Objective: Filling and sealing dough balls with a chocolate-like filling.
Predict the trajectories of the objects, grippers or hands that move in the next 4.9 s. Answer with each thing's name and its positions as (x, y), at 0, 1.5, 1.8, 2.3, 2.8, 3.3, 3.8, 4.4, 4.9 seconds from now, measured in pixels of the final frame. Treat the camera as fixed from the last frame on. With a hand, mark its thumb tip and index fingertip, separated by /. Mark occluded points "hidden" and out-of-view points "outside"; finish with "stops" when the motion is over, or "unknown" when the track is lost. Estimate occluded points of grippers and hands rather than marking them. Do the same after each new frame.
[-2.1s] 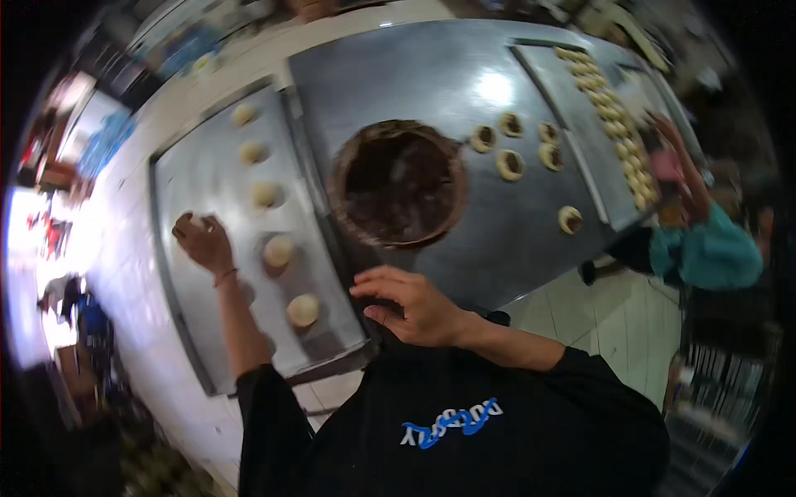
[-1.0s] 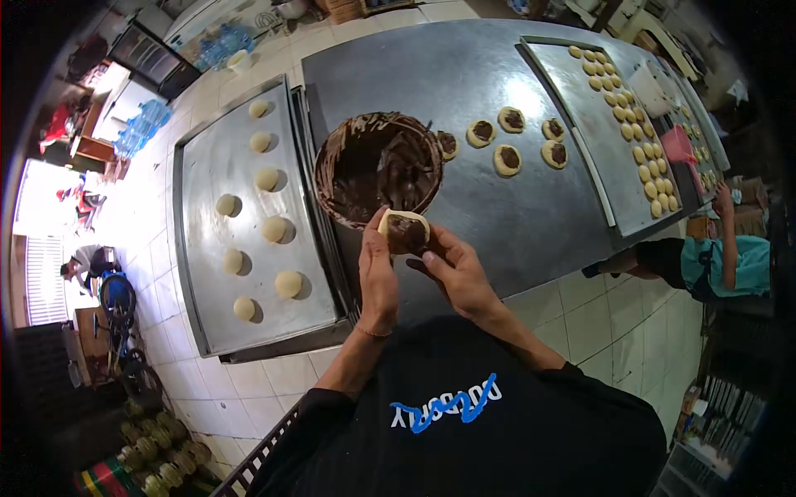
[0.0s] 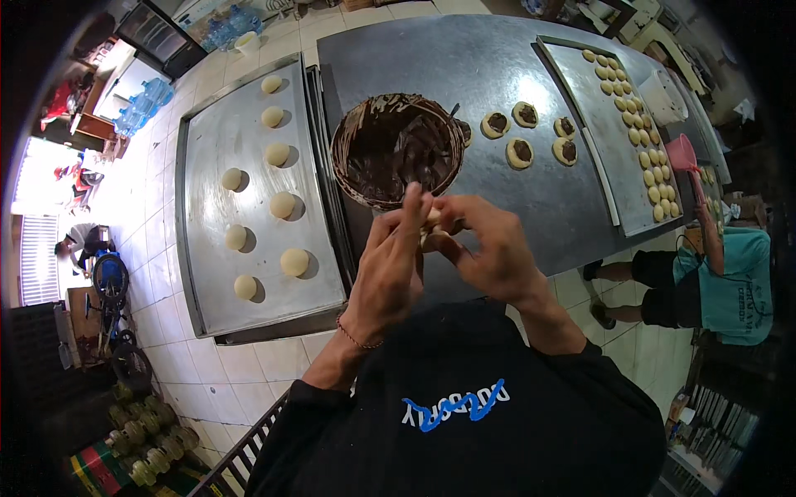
chocolate-filled dough piece: (430, 224) (275, 234) (222, 150) (228, 145) stops
chocolate-filled dough piece: (520, 153) (520, 153) (520, 153) (520, 153) (494, 192) (487, 219) (493, 219) (480, 238) (500, 231)
left hand: (411, 246)/(419, 198) (255, 222)/(288, 222) (226, 147)/(222, 145) (329, 243)/(339, 232) (471, 182)/(490, 181) (490, 236)/(485, 205) (486, 247)/(477, 182) (481, 235)/(458, 205) (492, 218)/(489, 200)
right hand: (441, 232)/(437, 214) (281, 230)/(282, 222) (278, 225)/(262, 202) (532, 184)/(538, 174) (523, 203)/(515, 180) (505, 228)/(496, 211) (512, 224)/(508, 204) (514, 241)/(509, 225) (522, 227)/(521, 215)

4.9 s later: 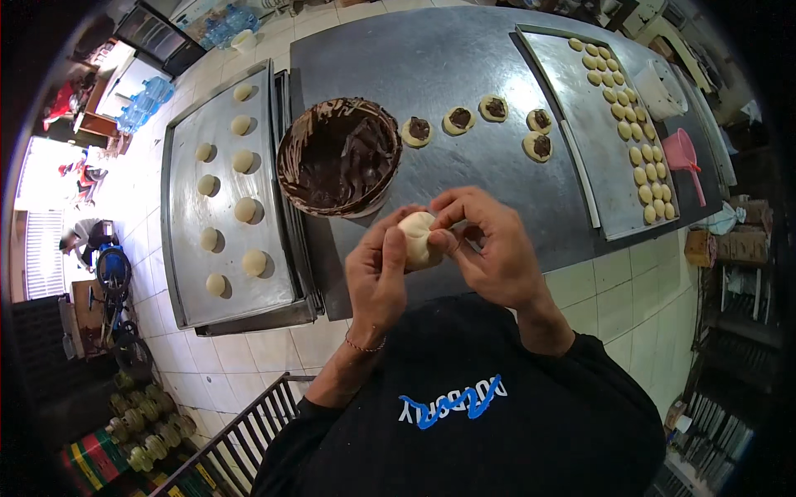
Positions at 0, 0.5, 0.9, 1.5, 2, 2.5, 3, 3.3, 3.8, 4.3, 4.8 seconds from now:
chocolate-filled dough piece: (419, 240) (454, 214) (448, 187) stops
chocolate-filled dough piece: (459, 121) (459, 121) (457, 124) (426, 226) (434, 243) (422, 248) (429, 268) (415, 276) (397, 295) (400, 281) (402, 264)
left hand: (394, 229)/(406, 208) (449, 193)/(460, 202) (447, 210)/(411, 183) (386, 218)/(416, 201) (433, 254)/(420, 219) (429, 274)/(409, 223) (404, 263)/(426, 227) (400, 282)/(341, 231) (368, 284)/(332, 245) (389, 280)/(383, 240) (376, 250)/(410, 224)
right hand: (434, 237)/(433, 224) (482, 204)/(477, 185) (469, 125)/(467, 116) (456, 241)/(441, 224) (447, 247)/(444, 238) (443, 264)/(432, 230) (437, 271)/(431, 249) (429, 294)/(416, 264) (410, 289)/(407, 269) (422, 278)/(416, 261) (424, 273)/(422, 258)

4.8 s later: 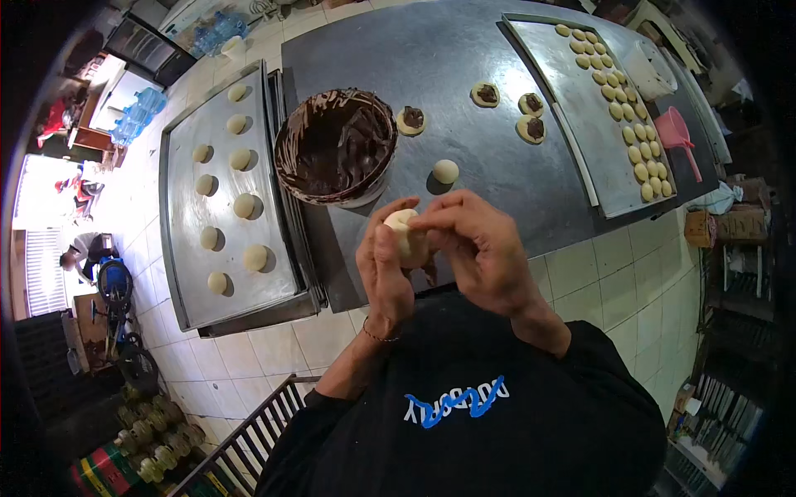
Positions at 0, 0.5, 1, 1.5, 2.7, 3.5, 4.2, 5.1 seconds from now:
chocolate-filled dough piece: (405, 236) (484, 178) (487, 165) stops
chocolate-filled dough piece: (531, 129) (531, 129) (531, 129) (535, 132) (441, 224) (411, 225) (413, 226) (423, 194)
left hand: (379, 223)/(411, 201) (486, 179)/(478, 177) (472, 199)/(469, 160) (496, 189)/(483, 151) (423, 240)/(422, 203) (395, 221)/(347, 162) (402, 228)/(379, 181) (433, 191)/(425, 188)
right hand: (428, 245)/(425, 230) (510, 200)/(514, 174) (488, 192)/(493, 161) (537, 143)/(541, 130) (474, 229)/(471, 214) (432, 238)/(424, 215) (441, 224)/(441, 209) (490, 189)/(491, 163)

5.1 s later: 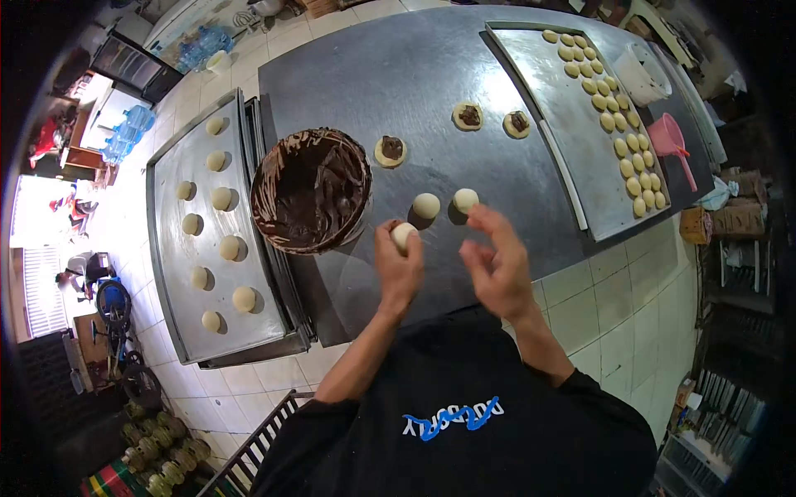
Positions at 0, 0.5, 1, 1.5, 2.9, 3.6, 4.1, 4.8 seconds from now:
chocolate-filled dough piece: (391, 150) (390, 157) (425, 245) (414, 280) (390, 276) (403, 292) (377, 322) (364, 327)
left hand: (414, 233)/(405, 229) (394, 259)/(372, 248) (374, 235)/(407, 219) (429, 309)/(405, 249) (381, 295)/(344, 239) (387, 310)/(366, 263) (358, 336)/(278, 271) (347, 339)/(345, 284)
right hand: (468, 239)/(469, 212) (407, 156)/(401, 148) (458, 252)/(451, 235) (433, 304)/(417, 253) (411, 303)/(404, 249) (407, 317)/(413, 285) (392, 364)/(380, 325) (381, 329)/(380, 308)

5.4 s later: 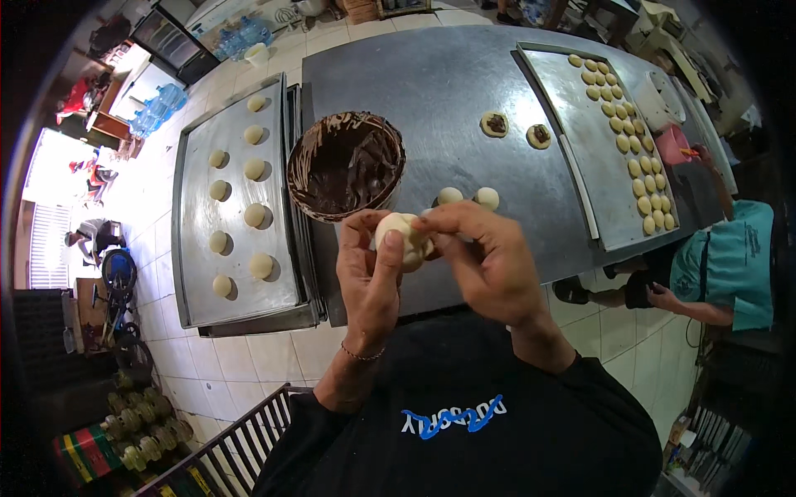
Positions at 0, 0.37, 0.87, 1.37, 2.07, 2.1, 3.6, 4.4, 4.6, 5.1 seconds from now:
chocolate-filled dough piece: (403, 241) (396, 242) (233, 284) (193, 292) (202, 295) (204, 291) (193, 291) stops
chocolate-filled dough piece: (495, 124) (495, 124) (495, 124) (495, 124) (495, 124) (495, 124) (400, 253) (286, 295) (256, 314) (230, 296)
left hand: (385, 233)/(377, 203) (353, 229)/(395, 211) (221, 275)/(250, 260) (202, 294)/(186, 286) (214, 290)/(202, 280) (213, 292)/(201, 280) (400, 266)/(378, 234) (276, 307)/(226, 279) (235, 318)/(197, 300) (227, 303)/(218, 276)
right hand: (432, 246)/(423, 226) (412, 228)/(409, 214) (244, 280)/(243, 273) (189, 289)/(182, 275) (315, 288)/(321, 274) (340, 284)/(347, 272) (418, 255)/(415, 239) (294, 314)/(276, 299) (257, 318)/(249, 306) (239, 289)/(233, 275)

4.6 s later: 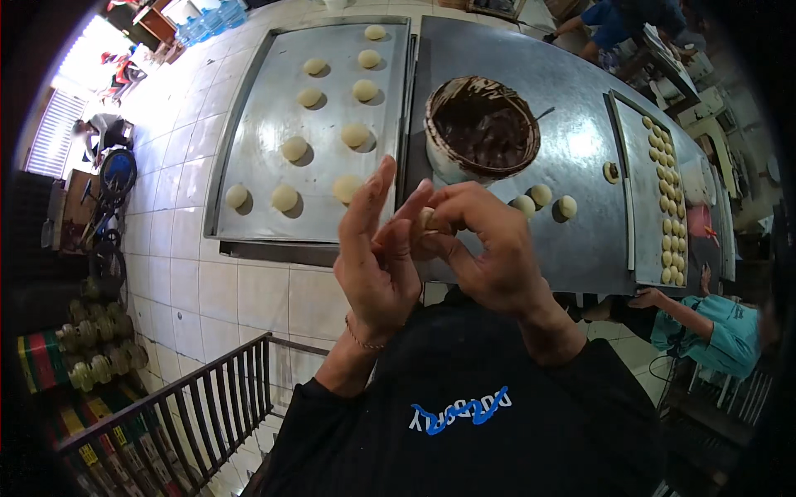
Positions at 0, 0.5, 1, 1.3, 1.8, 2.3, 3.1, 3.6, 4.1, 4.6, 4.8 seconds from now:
chocolate-filled dough piece: (425, 230) (402, 193) (317, 159) (254, 148) (246, 144) stops
chocolate-filled dough piece: (611, 171) (611, 171) (611, 171) (611, 171) (611, 171) (611, 171) (536, 174) (448, 232) (414, 221) (384, 225) (398, 214)
left hand: (413, 224)/(365, 181) (393, 202)/(373, 169) (292, 161)/(334, 161) (253, 147)/(263, 147) (248, 172)/(242, 145) (248, 168)/(227, 144) (544, 158)/(555, 158) (469, 235)/(454, 208) (395, 228)/(405, 199) (360, 213)/(289, 167) (381, 205)/(319, 158)
right hand: (436, 234)/(433, 215) (423, 191)/(417, 173) (339, 153)/(336, 148) (271, 154)/(260, 135) (260, 162)/(253, 133) (494, 217)/(492, 208) (579, 179)/(577, 162) (480, 234)/(472, 224) (430, 233)/(421, 208) (398, 243)/(385, 217) (408, 212)/(402, 190)

